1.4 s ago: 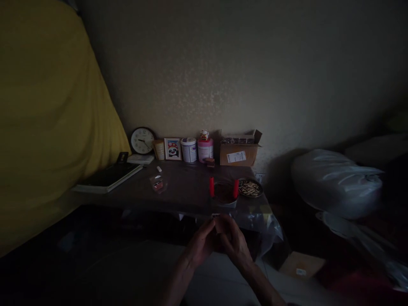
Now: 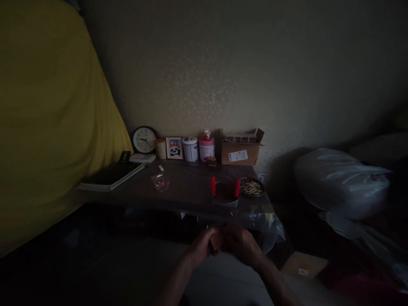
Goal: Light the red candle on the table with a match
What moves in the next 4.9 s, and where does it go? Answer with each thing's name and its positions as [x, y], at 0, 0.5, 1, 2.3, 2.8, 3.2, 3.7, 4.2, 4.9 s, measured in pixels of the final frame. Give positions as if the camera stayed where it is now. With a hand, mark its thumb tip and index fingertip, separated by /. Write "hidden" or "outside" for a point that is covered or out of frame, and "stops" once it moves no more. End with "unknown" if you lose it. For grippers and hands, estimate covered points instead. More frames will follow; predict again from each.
small matchbox: [216, 241] [216, 239] [216, 239] [213, 227] [219, 223] stops
left hand: [218, 229]/[223, 234] [218, 229]/[223, 227] [217, 228]/[224, 226] [212, 220]/[215, 219] [218, 222]/[221, 218] [217, 222]/[219, 216] [217, 222]/[219, 216] [218, 222]/[221, 217] [216, 220]/[218, 217]
right hand: [227, 235]/[223, 238] [228, 231]/[225, 235] [228, 231]/[221, 231] [215, 235]/[215, 222] [227, 224]/[225, 219] [237, 218]/[235, 215] [232, 223]/[230, 220] stops

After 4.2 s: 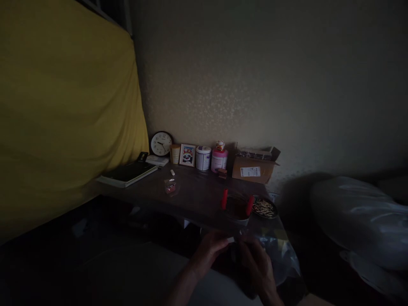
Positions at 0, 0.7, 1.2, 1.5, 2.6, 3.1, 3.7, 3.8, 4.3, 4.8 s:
small matchbox: [228, 241] [228, 239] [227, 236] [223, 233] [226, 234] [226, 233] [225, 232] [225, 232] [219, 225] [217, 224]
wooden matchstick: [240, 234] [241, 234] [240, 234] hidden hidden hidden [234, 235] [243, 233] [257, 230] [255, 227]
left hand: [229, 240]/[232, 235] [227, 237]/[228, 234] [226, 236]/[228, 233] [224, 231]/[225, 229] [225, 234]/[229, 229] [225, 232]/[228, 231] [225, 232]/[226, 231] [224, 231]/[225, 230] [214, 224]/[218, 221] [213, 221]/[217, 220]
right hand: [242, 244]/[239, 242] [241, 244]/[239, 242] [242, 243]/[238, 239] [244, 239]/[240, 233] [240, 243]/[235, 235] [242, 242]/[237, 236] [243, 241]/[236, 236] [247, 238]/[241, 233] [263, 233]/[259, 232] [262, 232]/[258, 230]

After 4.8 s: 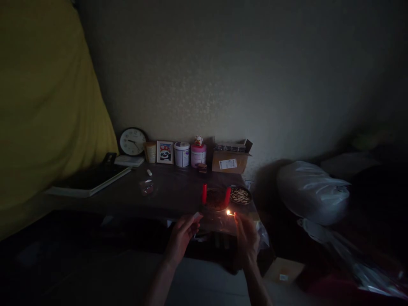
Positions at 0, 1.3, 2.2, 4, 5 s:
wooden matchstick: [231, 214] [214, 189] [208, 183] [246, 218] hidden
right hand: [237, 218]/[235, 216] [218, 193]/[218, 193] [212, 185]/[212, 187] [256, 213]/[259, 221] unknown

